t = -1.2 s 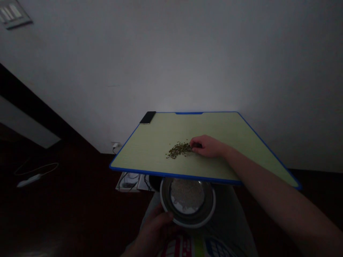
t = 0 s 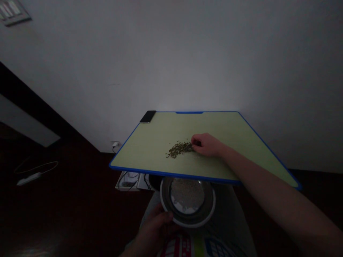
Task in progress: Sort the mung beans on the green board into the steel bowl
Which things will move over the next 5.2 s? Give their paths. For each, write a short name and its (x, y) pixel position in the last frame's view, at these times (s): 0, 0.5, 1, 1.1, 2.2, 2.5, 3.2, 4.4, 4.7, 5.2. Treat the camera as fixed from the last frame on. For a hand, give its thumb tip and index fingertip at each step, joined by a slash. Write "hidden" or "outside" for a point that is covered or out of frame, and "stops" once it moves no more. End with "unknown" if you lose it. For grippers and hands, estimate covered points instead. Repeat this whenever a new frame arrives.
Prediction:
left hand: (174, 214)/(175, 193) (173, 214)/(176, 201) (173, 214)/(175, 196) (173, 215)/(175, 195) (173, 215)/(176, 199) (173, 214)/(176, 201) (173, 214)/(176, 202) (173, 214)/(176, 200) (174, 214)/(175, 197) (173, 214)/(175, 194)

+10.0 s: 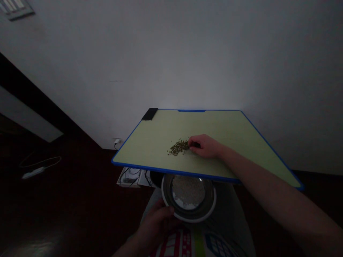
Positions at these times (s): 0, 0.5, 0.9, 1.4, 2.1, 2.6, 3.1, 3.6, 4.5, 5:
right hand: (192, 149)/(190, 149) (191, 147)/(188, 147) (187, 146)/(185, 145) (186, 146)/(184, 145) (186, 147)/(184, 146) (186, 150)/(184, 149) (186, 148)/(183, 148) (183, 149)/(181, 149) (182, 149)/(179, 149) (182, 151)/(178, 150)

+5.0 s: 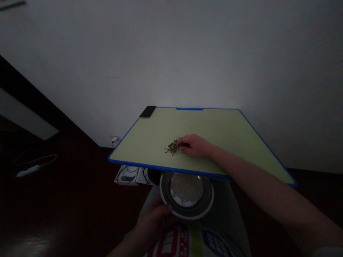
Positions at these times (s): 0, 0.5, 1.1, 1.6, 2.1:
clear plastic scraper: hidden hidden (231, 153) (196, 155) (184, 160)
left hand: (173, 209)/(175, 194) (172, 208)/(174, 193) (175, 208)/(176, 194) (174, 209)/(171, 186) (173, 210)/(172, 188)
right hand: (180, 149)/(177, 148) (185, 149)/(182, 147) (227, 146)/(229, 148) (195, 151)/(199, 151) (184, 157)/(185, 157)

